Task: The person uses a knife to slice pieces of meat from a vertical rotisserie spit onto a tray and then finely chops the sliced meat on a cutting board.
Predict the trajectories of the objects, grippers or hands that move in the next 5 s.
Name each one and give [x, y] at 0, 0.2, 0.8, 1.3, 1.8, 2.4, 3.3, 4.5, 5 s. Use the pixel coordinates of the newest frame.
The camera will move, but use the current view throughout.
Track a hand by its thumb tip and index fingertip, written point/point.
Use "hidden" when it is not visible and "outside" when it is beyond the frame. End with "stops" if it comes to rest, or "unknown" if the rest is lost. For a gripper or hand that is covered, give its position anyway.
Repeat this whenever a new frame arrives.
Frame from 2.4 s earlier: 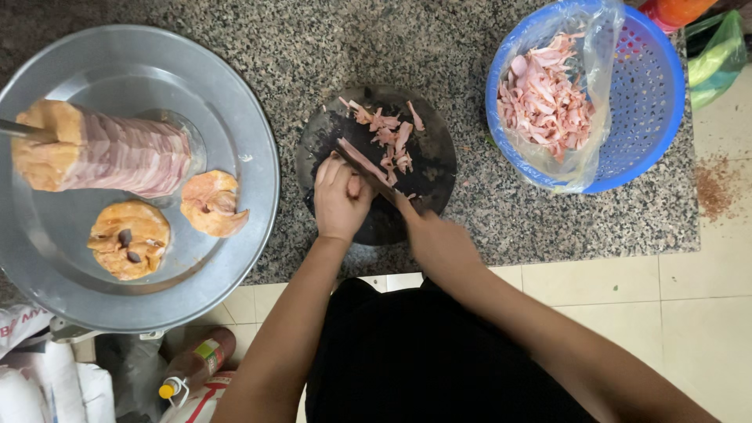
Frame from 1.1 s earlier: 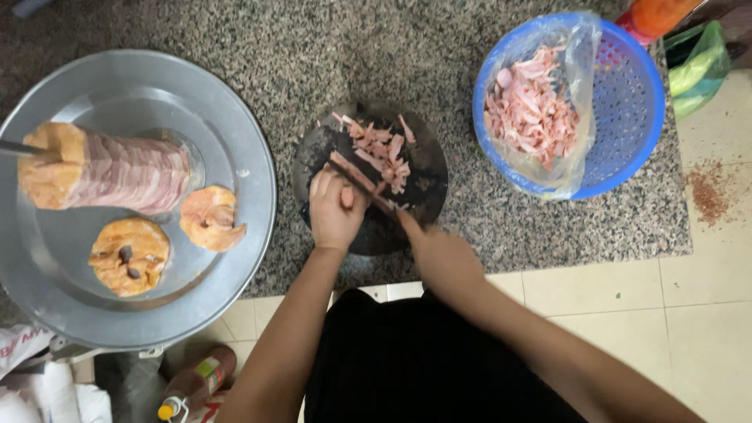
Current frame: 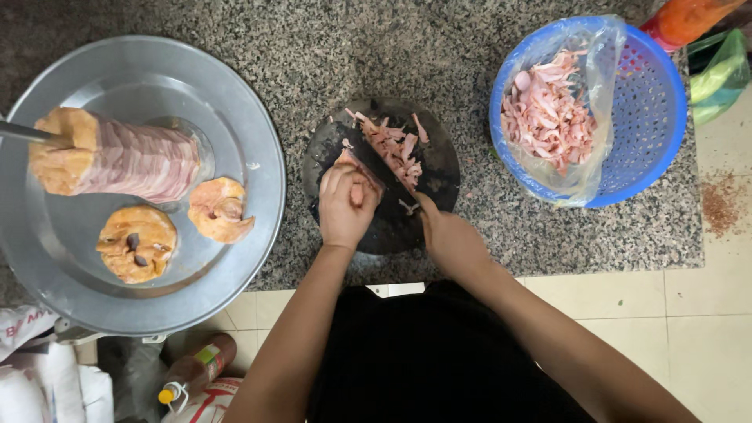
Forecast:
large kitchen knife: [390, 176] [386, 200] [378, 189] [384, 181] [371, 182] [371, 179] [433, 183] [452, 205] [469, 172]
orange-pink meat slab: [355, 179] [356, 175] [360, 183] [360, 176] [365, 184] [364, 190] [425, 223] stops
bunch of pink meat strips: [395, 147] [395, 147] [395, 147] [395, 147] [395, 147] [395, 147] [395, 147] [416, 145] [406, 145]
left hand: [367, 185]/[361, 180] [370, 184]/[358, 177] [368, 187]/[360, 180] [366, 183]/[360, 178] [368, 188]/[358, 174] [364, 185]/[357, 178] [423, 207]/[428, 195] [388, 145]/[401, 136] [399, 188]/[373, 115]
right hand: [423, 217]/[420, 192] [435, 257]/[418, 216] [414, 228]/[398, 191] [426, 232]/[416, 198] [406, 219]/[390, 183] [412, 215]/[395, 183] [460, 228]/[471, 212] [485, 248]/[483, 219] [482, 201]/[477, 193]

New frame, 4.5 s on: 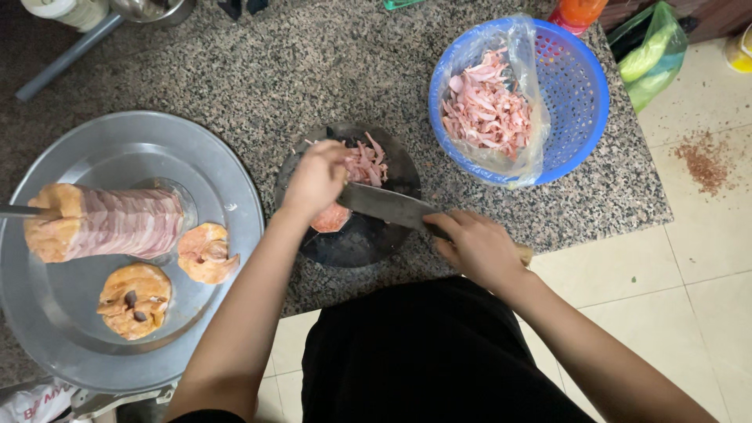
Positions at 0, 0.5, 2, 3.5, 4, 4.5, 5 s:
large kitchen knife: [399, 209] [419, 180] [425, 175] [311, 196] stops
orange-pink meat slab: [331, 217] [331, 217] [337, 206] [283, 201] [284, 196] [289, 203] [287, 201]
left hand: [337, 168]/[348, 158] [359, 206]/[325, 145] [327, 189]/[325, 183] [317, 209]/[312, 202] stops
right hand: [438, 244]/[430, 218] [435, 203]/[432, 198] [448, 214]/[455, 209] [349, 231]/[333, 200] [353, 232]/[339, 202] stops

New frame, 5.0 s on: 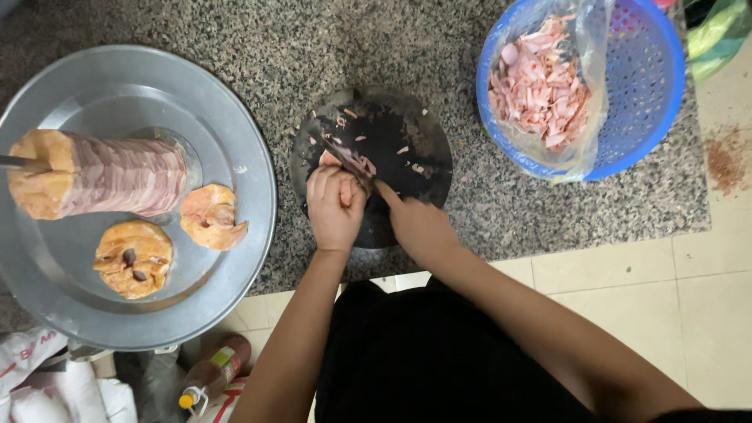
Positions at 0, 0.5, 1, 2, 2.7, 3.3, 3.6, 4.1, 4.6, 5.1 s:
large kitchen knife: [355, 168] [352, 170] [362, 178] [366, 175] [363, 181] [369, 192] [368, 177] [350, 176] [347, 172] [372, 201]
right hand: [395, 212]/[381, 179] [399, 220]/[381, 182] [401, 221]/[389, 190] [409, 218]/[391, 184] [397, 226]/[384, 187] [414, 240]/[396, 198] [401, 211]/[388, 182] [395, 220]/[375, 181] [390, 211]/[372, 176] [422, 262]/[406, 213]

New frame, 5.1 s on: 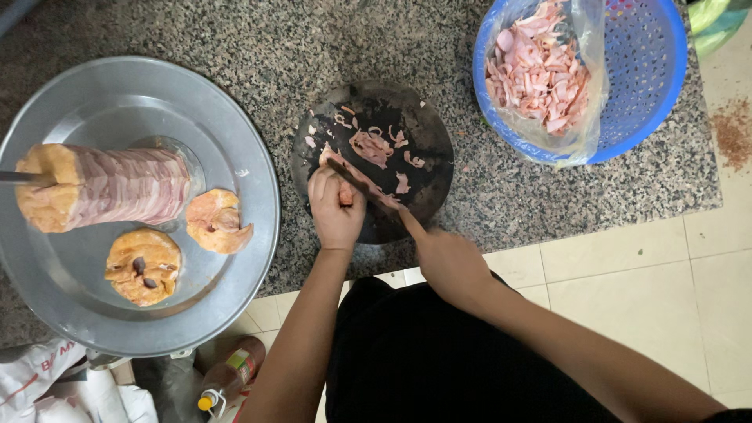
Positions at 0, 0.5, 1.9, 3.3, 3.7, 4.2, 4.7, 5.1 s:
large kitchen knife: [371, 195] [356, 175] [442, 148] [370, 190] [365, 187] [372, 186] [367, 190] [357, 178]
orange-pink meat slab: [345, 193] [348, 193] [350, 178] [347, 191] stops
left hand: [357, 185]/[346, 174] [358, 187]/[349, 179] [406, 222]/[415, 208] [361, 186]/[351, 178] [357, 190]/[350, 183] stops
right hand: [424, 253]/[405, 206] [397, 213]/[379, 180] [461, 191]/[459, 167] [422, 243]/[398, 200] [415, 237]/[392, 196] [422, 241]/[402, 201] [412, 245]/[395, 202] [402, 217]/[381, 180]

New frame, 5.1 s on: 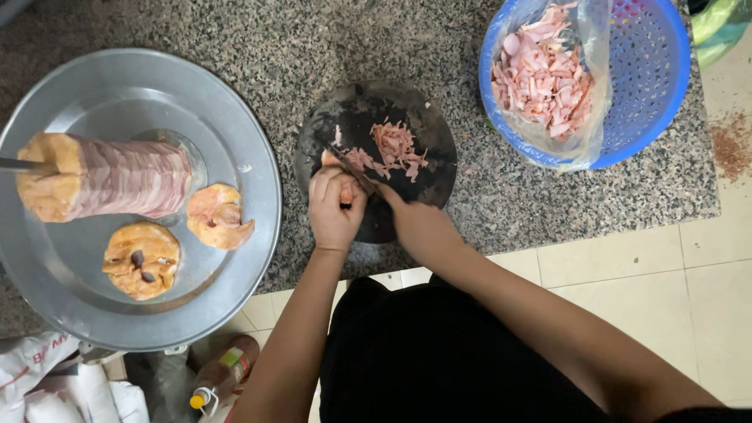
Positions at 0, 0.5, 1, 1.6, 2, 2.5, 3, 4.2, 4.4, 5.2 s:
large kitchen knife: [360, 176] [344, 171] [341, 162] [338, 166] [339, 163] [374, 198] [365, 188] [366, 192] [340, 173] [369, 196]
right hand: [404, 217]/[383, 179] [393, 218]/[373, 177] [391, 206]/[370, 168] [387, 210]/[371, 174] [390, 209]/[371, 176] [428, 254]/[406, 211] [409, 232]/[388, 194] [414, 238]/[394, 199] [390, 216]/[372, 179] [425, 252]/[404, 209]

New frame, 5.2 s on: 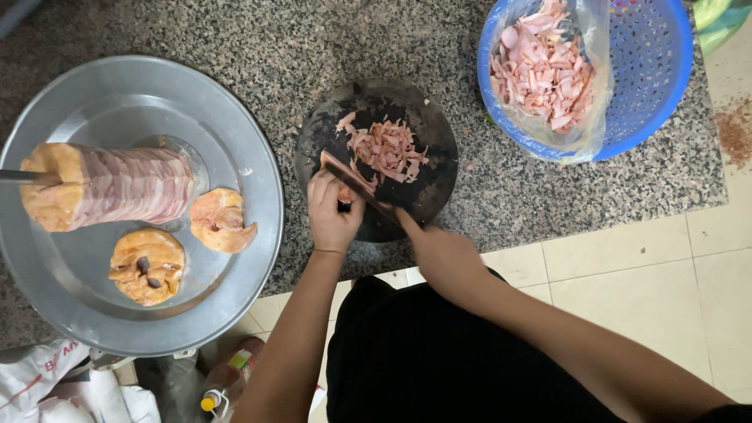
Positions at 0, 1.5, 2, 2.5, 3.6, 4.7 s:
large kitchen knife: [368, 195] [366, 192] [371, 191] [375, 176] [362, 187] [364, 193]
orange-pink meat slab: [344, 192] [343, 191] [341, 185] [343, 175] [345, 193] [344, 192]
right hand: [424, 250]/[402, 208] [415, 239]/[396, 201] [422, 240]/[401, 202] [406, 214]/[403, 190] [408, 228]/[390, 198] [413, 240]/[395, 205]

